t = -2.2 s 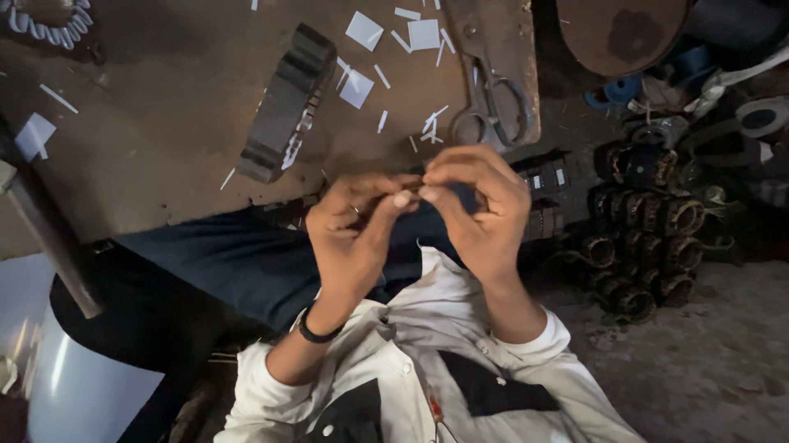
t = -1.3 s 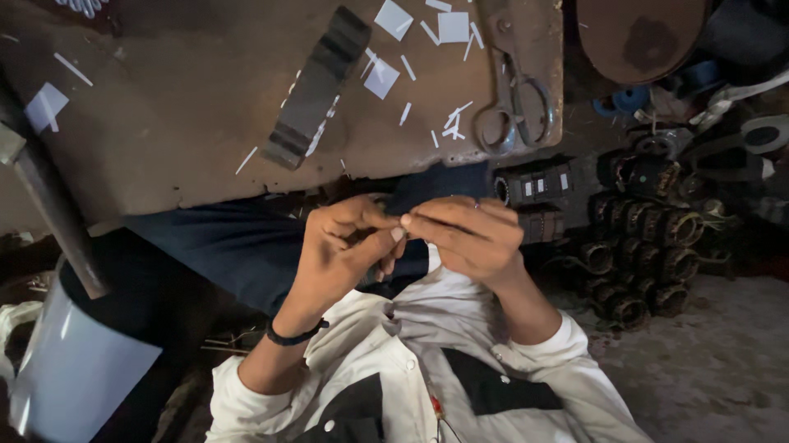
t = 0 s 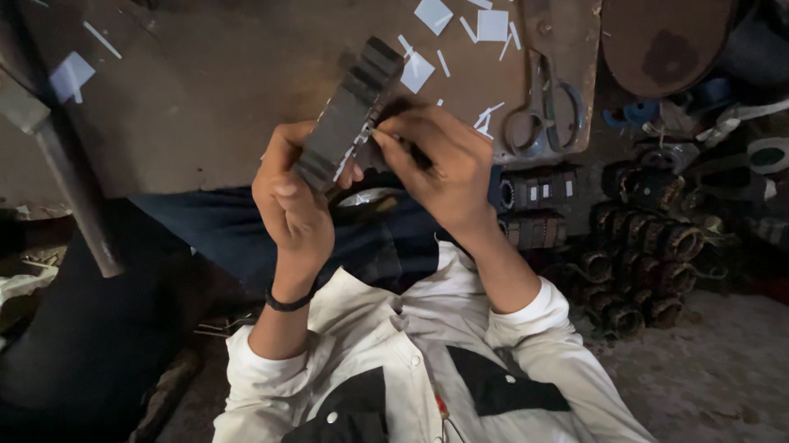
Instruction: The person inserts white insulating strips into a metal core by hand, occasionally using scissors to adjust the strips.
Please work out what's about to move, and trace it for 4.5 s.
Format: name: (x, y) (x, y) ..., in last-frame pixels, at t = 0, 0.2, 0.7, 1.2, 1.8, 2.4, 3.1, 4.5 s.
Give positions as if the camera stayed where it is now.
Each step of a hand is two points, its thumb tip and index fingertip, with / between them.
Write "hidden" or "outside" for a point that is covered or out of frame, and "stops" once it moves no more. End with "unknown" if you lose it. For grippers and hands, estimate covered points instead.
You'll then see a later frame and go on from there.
dark metal stator core: (350, 113) (351, 116) (359, 123) (359, 124) (350, 117) (350, 117) (350, 117) (333, 114)
white insulating paper piece: (417, 71) (417, 71) (417, 71) (417, 71) (417, 71) (403, 219) (399, 226) (356, 138)
left hand: (276, 190)/(333, 139) (275, 194)/(333, 141) (290, 193)/(334, 135) (299, 198)/(331, 103) (290, 188)/(273, 65) (397, 226)/(385, 206) (393, 232)/(396, 223) (339, 139)/(265, 61)
right hand: (381, 135)/(391, 125) (378, 135)/(388, 123) (381, 140)/(391, 125) (378, 121)/(407, 101) (411, 110)/(430, 66) (417, 204)/(422, 198) (424, 217)/(412, 213) (364, 142)/(371, 132)

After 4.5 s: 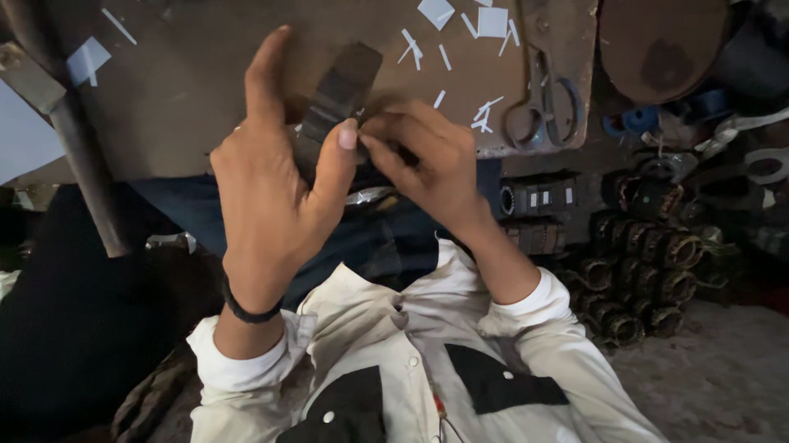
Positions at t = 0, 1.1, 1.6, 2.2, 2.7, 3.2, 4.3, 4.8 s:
dark metal stator core: (338, 105) (337, 103) (340, 103) (336, 105) (330, 105) (359, 63) (363, 93) (363, 93)
white insulating paper piece: (435, 11) (435, 11) (435, 11) (435, 11) (430, 53) (414, 148) (413, 208) (395, 220)
left hand: (344, 128)/(272, 47) (344, 127)/(275, 41) (354, 129)/(279, 41) (341, 138)/(267, 38) (332, 129)/(251, 38) (364, 76)/(294, 13) (404, 216)/(397, 203) (389, 222)/(391, 220)
right hand: (368, 134)/(375, 124) (367, 145)/(369, 127) (368, 139)/(373, 121) (366, 120)/(382, 107) (426, 115)/(439, 67) (417, 160)/(424, 138) (439, 199)/(432, 199) (420, 217)/(407, 208)

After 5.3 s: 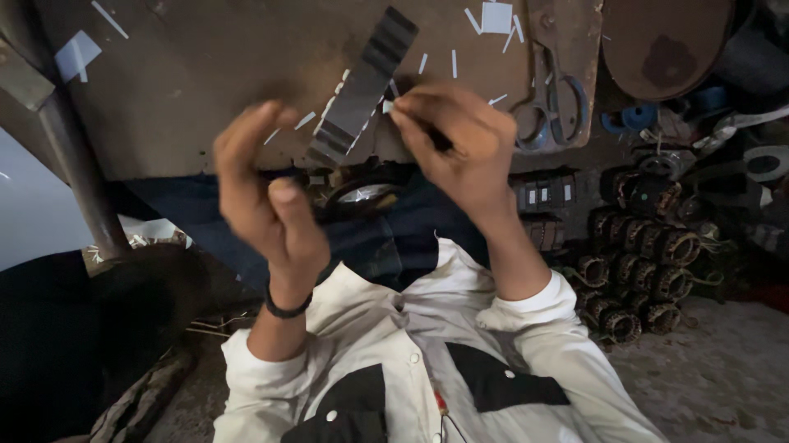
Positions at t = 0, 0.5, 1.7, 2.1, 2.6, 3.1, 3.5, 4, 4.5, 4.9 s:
dark metal stator core: (362, 86) (370, 71) (363, 80) (350, 92) (350, 92) (350, 92) (350, 92) (350, 92) (343, 80) (344, 83)
white insulating paper piece: (497, 17) (497, 17) (497, 17) (421, 172) (407, 218) (409, 218) (411, 228) (382, 225) (391, 149) (375, 108)
left hand: (283, 185)/(278, 122) (315, 140)/(343, 97) (303, 151)/(332, 88) (336, 254)/(331, 213) (410, 220)/(398, 204) (408, 223)/(401, 214) (407, 228)/(405, 222) (374, 219)/(373, 214) (309, 135)/(309, 117) (312, 82)/(315, 115)
right hand: (398, 114)/(405, 101) (386, 97)/(396, 78) (472, 58)/(511, 7) (429, 177)/(436, 160) (426, 203)/(418, 199) (428, 199)/(431, 193) (437, 218)/(423, 214) (413, 207)/(401, 203) (406, 149)/(413, 137) (393, 113)/(399, 101)

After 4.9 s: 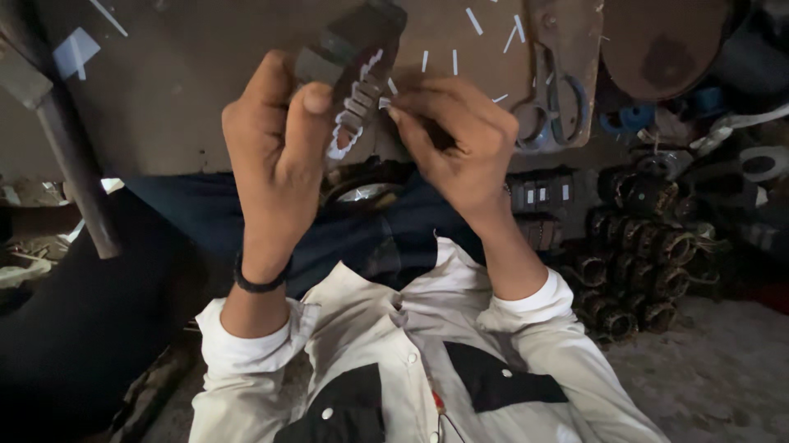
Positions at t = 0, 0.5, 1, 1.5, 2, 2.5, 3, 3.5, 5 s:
dark metal stator core: (351, 76) (383, 64) (390, 60) (384, 61) (383, 31) (380, 58) stops
large metal scissors: (547, 74) (547, 74) (547, 74) (547, 74) (547, 74) (547, 74) (531, 87) (457, 230) (422, 234)
white insulating paper piece: (385, 103) (399, 97) (400, 100) (401, 104) (432, 119) (421, 173) (394, 164) (387, 152) (385, 155)
left hand: (320, 75)/(321, 109) (392, 81)/(357, 94) (410, 85)/(366, 76) (392, 79)/(357, 83) (416, 3)/(379, 14) (412, 172)/(406, 154) (397, 163)/(397, 148) (389, 158)/(386, 138) (389, 164)/(386, 144)
right hand: (399, 108)/(406, 97) (408, 104)/(416, 89) (406, 109)/(407, 86) (403, 110)/(410, 87) (430, 132)/(451, 102) (452, 175)/(476, 138) (528, 152)/(548, 143) (417, 274)/(433, 246) (403, 276)/(426, 268)

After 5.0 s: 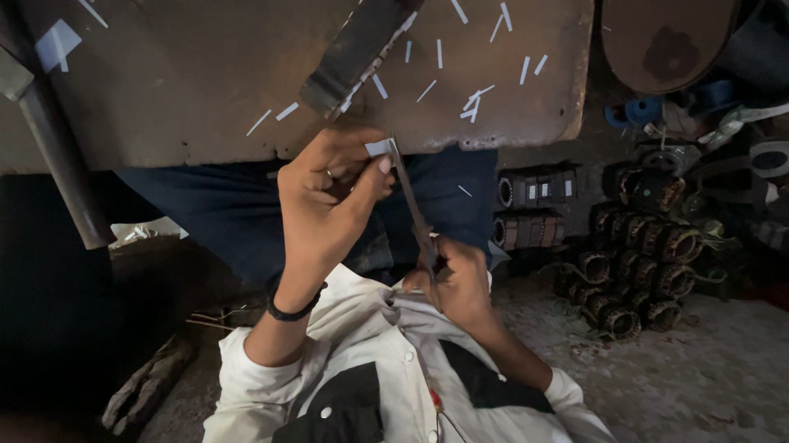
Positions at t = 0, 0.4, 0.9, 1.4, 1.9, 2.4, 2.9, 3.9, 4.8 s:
large metal scissors: (420, 231) (422, 235) (423, 235) (499, 121) (513, 61) stops
white insulating paper piece: (381, 150) (383, 155) (381, 154) (403, 177) (414, 186) (419, 190) (400, 131) (366, 107) (367, 107)
left hand: (385, 159)/(382, 140) (387, 164)/(384, 142) (387, 164)/(381, 141) (397, 169)/(392, 153) (408, 187)/(406, 153) (415, 189)/(411, 187) (420, 10)/(406, 13) (351, 59)/(355, 44) (338, 80)/(324, 92)
right hand: (402, 274)/(426, 267) (405, 266)/(428, 267) (419, 272)/(430, 271) (473, 186)/(490, 174) (433, 193)/(422, 168) (450, 185)/(432, 171) (416, 136)/(420, 126) (366, 126)/(384, 91) (373, 93)/(416, 56)

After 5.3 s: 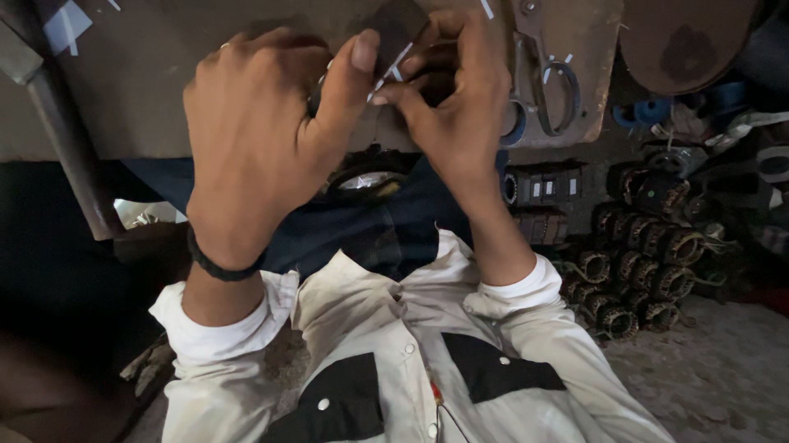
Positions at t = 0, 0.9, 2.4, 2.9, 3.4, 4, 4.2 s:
dark metal stator core: (380, 52) (359, 66) outside outside (325, 26) (327, 25) (334, 24)
left hand: (358, 55)/(328, 95) (341, 74)/(307, 115) outside/(294, 8) outside/(307, 7) outside/(310, 9) (347, 16)/outside (349, 6)/outside

